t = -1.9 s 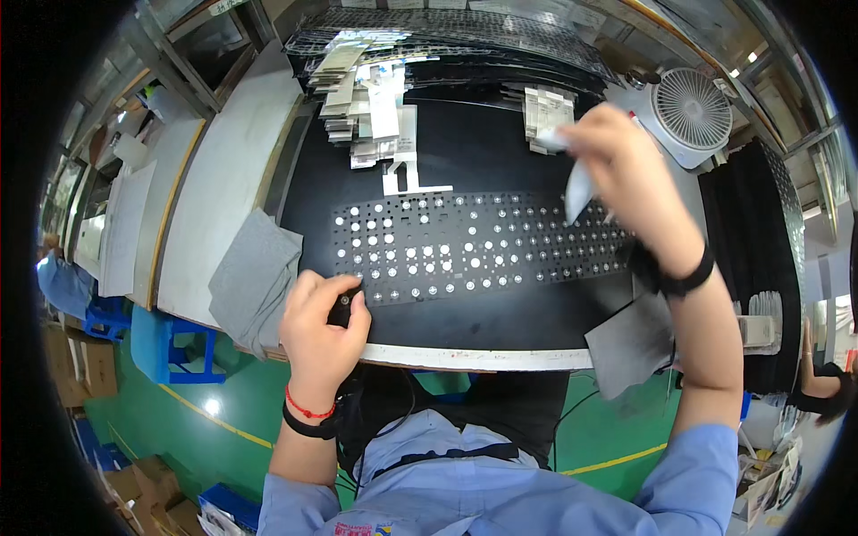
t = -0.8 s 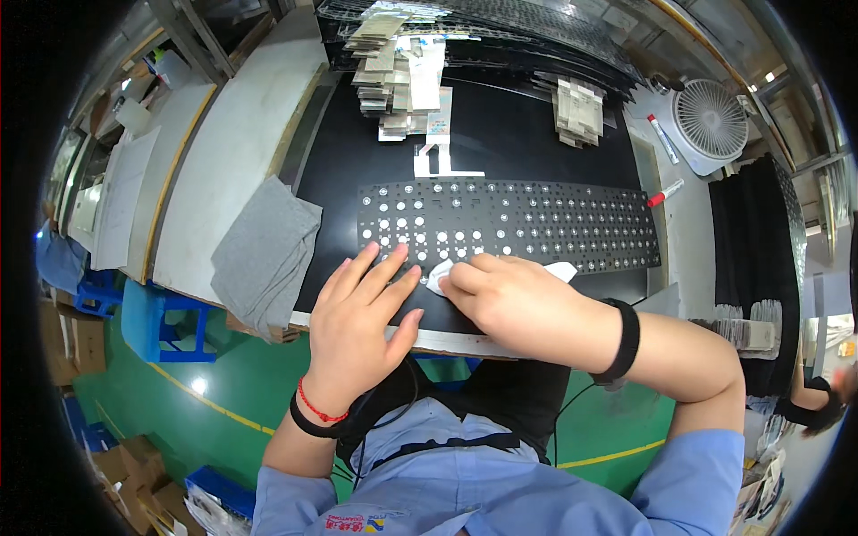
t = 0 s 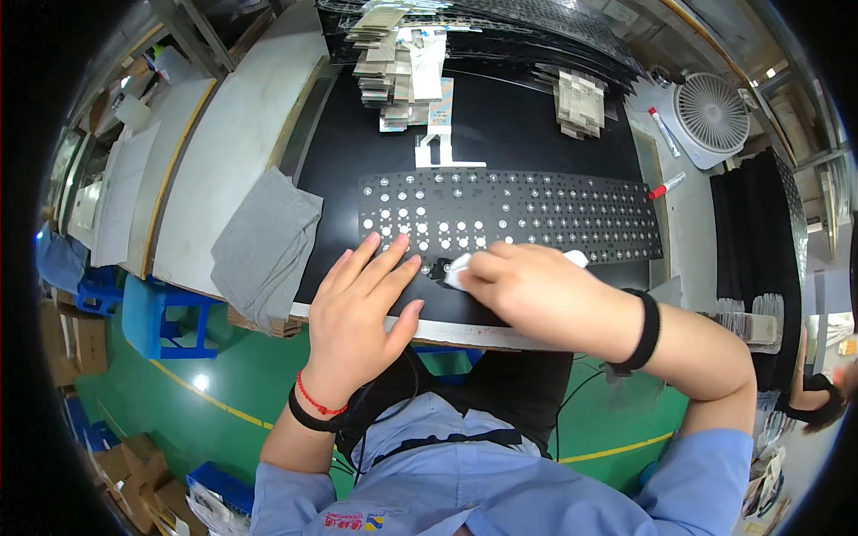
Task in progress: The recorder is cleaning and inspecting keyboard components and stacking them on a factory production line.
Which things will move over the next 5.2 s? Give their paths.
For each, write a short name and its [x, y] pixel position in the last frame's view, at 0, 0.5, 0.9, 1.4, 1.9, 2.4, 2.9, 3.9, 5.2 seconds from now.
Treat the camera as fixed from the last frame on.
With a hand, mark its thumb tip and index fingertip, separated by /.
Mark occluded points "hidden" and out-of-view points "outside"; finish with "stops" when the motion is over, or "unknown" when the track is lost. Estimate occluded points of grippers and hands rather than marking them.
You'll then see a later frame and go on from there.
white wiping cloth: [459, 271] [468, 254] [538, 241] [677, 215] [531, 322] [439, 356] [446, 259] [656, 190] [681, 199]
keyboard membrane sheet: [512, 216] [514, 217] [508, 224] [499, 235] [211, 109] [410, 264] [470, 296] [477, 286] hidden
left hand: [408, 305]/[413, 264] [409, 307]/[411, 260] [411, 334]/[407, 275] [361, 316]/[360, 304] [134, 275]/[140, 243] [218, 272]/[233, 263] [354, 290]/[337, 254] [327, 322]/[335, 303] [361, 9]/[407, 28]
right hand: [494, 300]/[467, 275] [494, 291]/[490, 276] [576, 252]/[559, 239] [706, 178]/[702, 161] [543, 297]/[542, 284] [473, 383]/[465, 372] [485, 303]/[471, 275] [686, 166]/[676, 151] [556, 161]/[552, 131]

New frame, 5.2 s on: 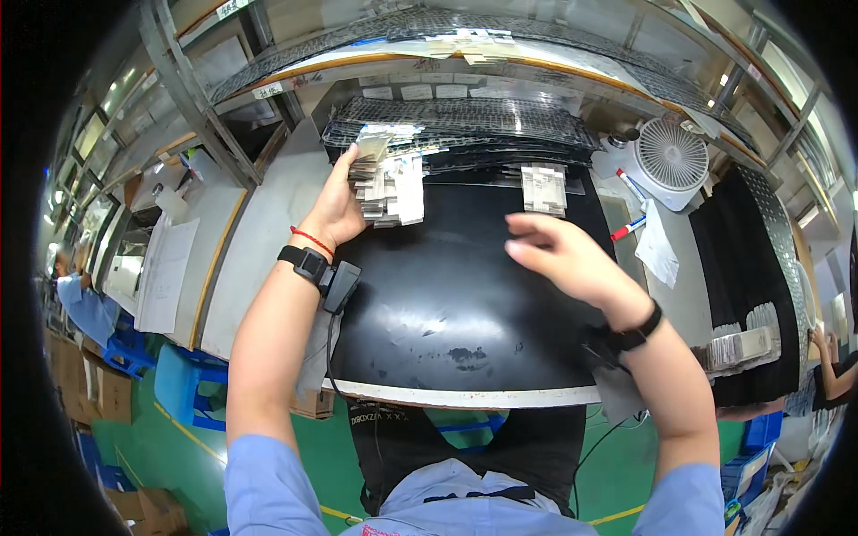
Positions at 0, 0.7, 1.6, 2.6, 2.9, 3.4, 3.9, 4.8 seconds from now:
stack of keyboard membrane sheets: [459, 131] [451, 125] [465, 161] [405, 410] [396, 479] [367, 466] [330, 441] [469, 294]
grey cloth: [617, 389] [617, 389] [617, 389] [617, 389] [617, 389] [617, 389] [626, 361] [676, 359]
left hand: [355, 143]/[393, 153] [365, 143]/[386, 144] [361, 157]/[387, 169] [218, 397]/[328, 371] [294, 451]/[362, 419] [304, 443]/[348, 419] [273, 444]/[303, 419] [380, 308]/[402, 291]
right hand: [513, 252]/[514, 225] [475, 105]/[458, 130] [498, 141]/[486, 145] [516, 394]/[462, 381] [430, 497]/[410, 448] outside/[393, 491] [618, 403]/[628, 365] [631, 370]/[639, 334]

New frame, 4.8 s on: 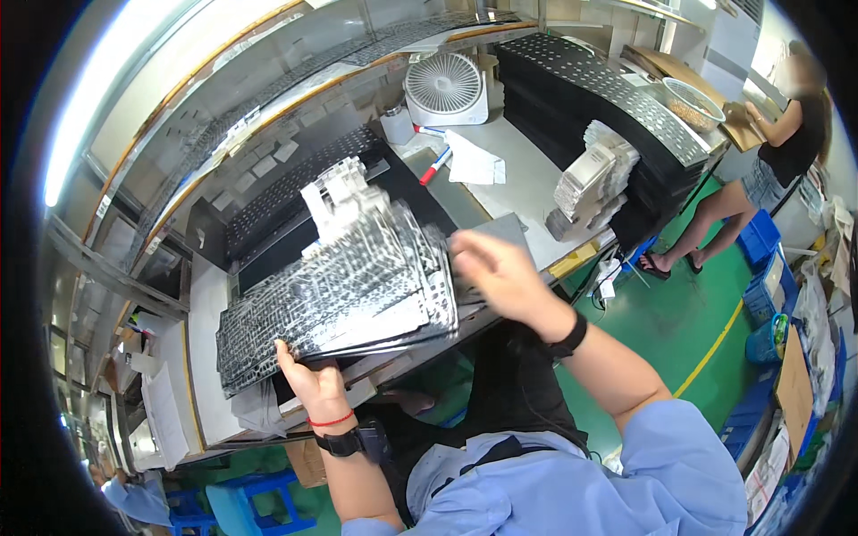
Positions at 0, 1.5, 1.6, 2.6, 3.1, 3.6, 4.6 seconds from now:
stack of keyboard membrane sheets: [342, 297] [337, 316] stops
keyboard membrane sheet: hidden [304, 294] [300, 295] [312, 257] [297, 225] [308, 221] [284, 214]
left hand: [276, 340]/[288, 321] [282, 408]/[285, 400] [276, 414]/[274, 405] [212, 391]/[213, 376] [179, 290]/[201, 280] [165, 270]/[185, 254] [214, 272]/[223, 271]
right hand: [458, 272]/[452, 240] [421, 218]/[429, 207] [414, 223]/[422, 206] [422, 152]/[415, 156] [394, 126]/[387, 129] [414, 142]/[407, 145] [404, 152]/[407, 167]

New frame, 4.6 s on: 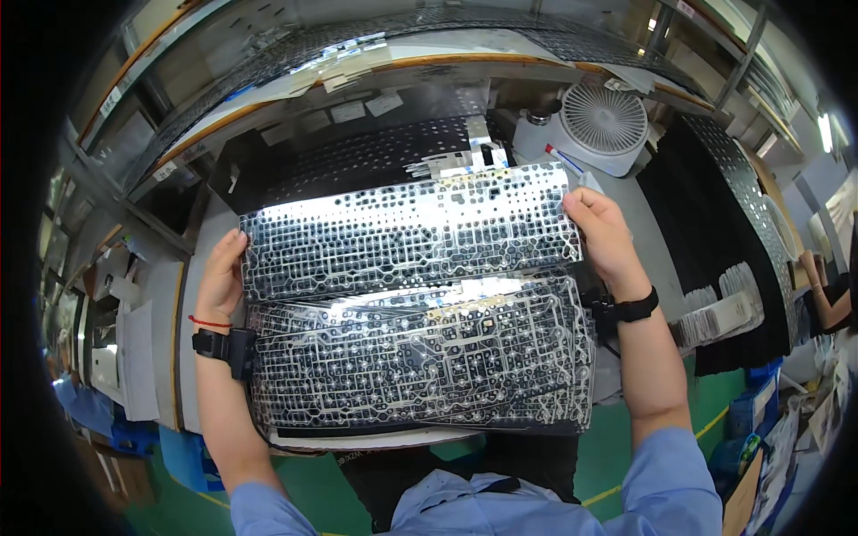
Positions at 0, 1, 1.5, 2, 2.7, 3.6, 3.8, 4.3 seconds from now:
keyboard membrane sheet: [410, 234] [398, 225] [356, 171] [356, 171] [356, 171] [356, 171] [356, 171] hidden
keyboard membrane sheet: hidden hidden [409, 355] [427, 311] [390, 258] [399, 240] [404, 232] [364, 157]
left hand: [243, 234]/[255, 236] [252, 238]/[259, 230] [212, 227]/[235, 215] [238, 235]/[263, 228] [251, 240]/[259, 245] [245, 237]/[253, 230] [253, 242]/[261, 236] [223, 226]/[241, 211]
right hand: [567, 195]/[562, 214] [571, 213]/[571, 195] [551, 322]/[548, 277] [579, 204]/[576, 209] [561, 214]/[553, 185] [570, 209]/[569, 194] [569, 213]/[567, 194] [555, 350]/[563, 292]

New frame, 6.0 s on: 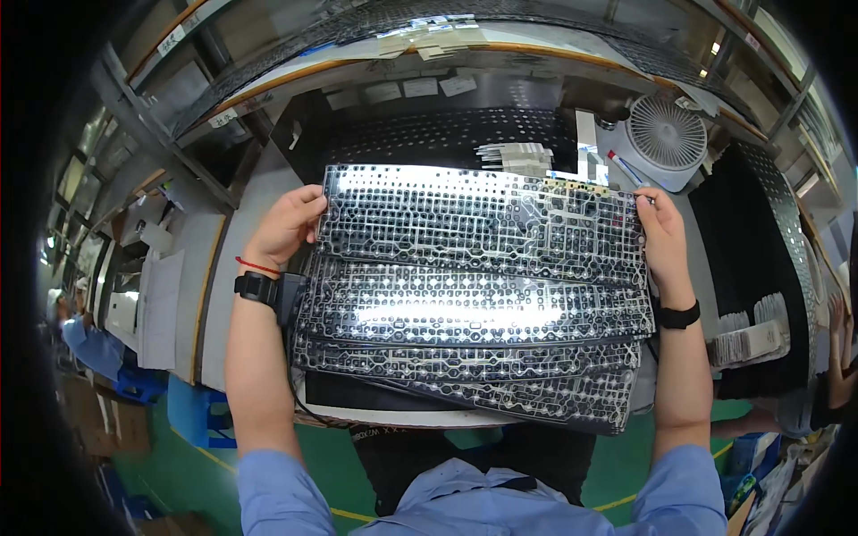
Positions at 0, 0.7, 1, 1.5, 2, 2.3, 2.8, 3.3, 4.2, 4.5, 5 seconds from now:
keyboard membrane sheet: [483, 224] [473, 196] [481, 185] [473, 200] [490, 206] [495, 207] [456, 136] stops
keyboard membrane sheet: [476, 303] [476, 303] [476, 303] [476, 303] [476, 303] [476, 303] [487, 293] [490, 261] [477, 194] [482, 218] [480, 197]
left hand: [321, 196]/[335, 200] [306, 184]/[312, 187] [304, 183]/[306, 193] [305, 182]/[302, 200] [303, 181]/[314, 177] [316, 194]/[324, 186] [292, 177]/[306, 166] [310, 185]/[333, 188] [303, 184]/[312, 186] [302, 181]/[312, 181] [310, 189]/[318, 184]
right hand: [638, 199]/[630, 193] [632, 203]/[625, 205] [644, 199]/[637, 203] [636, 201]/[630, 210] [647, 203]/[642, 195] [628, 213]/[632, 189] [607, 264]/[606, 222] [624, 218]/[623, 220] [639, 202]/[630, 209] [649, 202]/[642, 202] [634, 212]/[634, 194]

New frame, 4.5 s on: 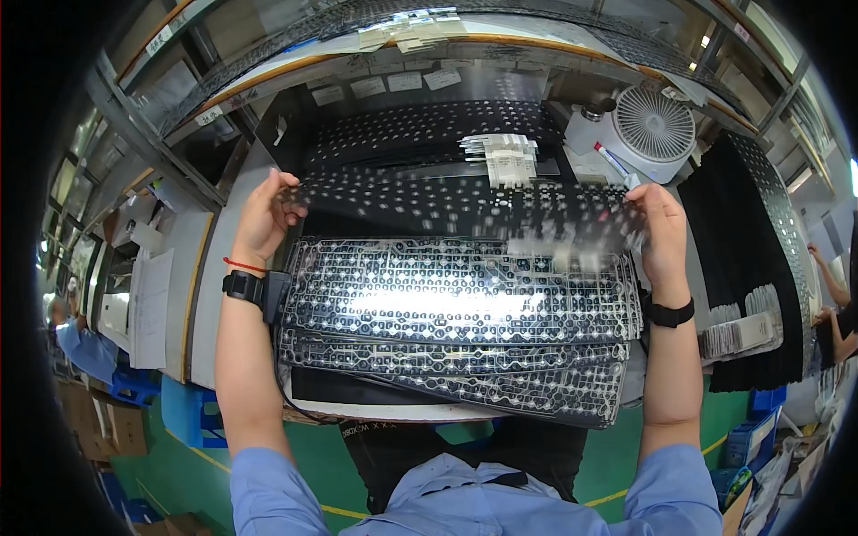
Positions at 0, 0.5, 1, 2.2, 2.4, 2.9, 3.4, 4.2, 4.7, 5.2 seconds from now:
keyboard membrane sheet: [463, 208] [459, 187] [429, 131] [429, 131] [429, 131] [429, 131] hidden hidden hidden hidden
keyboard membrane sheet: [463, 291] [463, 291] [462, 287] [467, 240] [472, 225] [465, 182] [471, 157] [441, 133] [427, 134] [427, 134]
keyboard membrane sheet: hidden hidden hidden hidden hidden [460, 278] [460, 278] [460, 278] [465, 267] [468, 232]
left hand: [286, 176]/[296, 176] [295, 184]/[302, 179] [280, 174]/[296, 167] [305, 197]/[311, 209] [315, 197]/[321, 202] [300, 183]/[305, 187] [278, 172]/[294, 179] [284, 180]/[295, 169] [289, 178]/[307, 173] [313, 201]/[317, 207]
right hand: [636, 191]/[629, 192] [621, 201]/[621, 184] [591, 265]/[593, 240] [622, 195]/[617, 189] [626, 193]/[621, 185] [624, 193]/[616, 188] [641, 187]/[633, 187] [631, 194]/[628, 172] [596, 233]/[596, 218] [611, 205]/[608, 197]

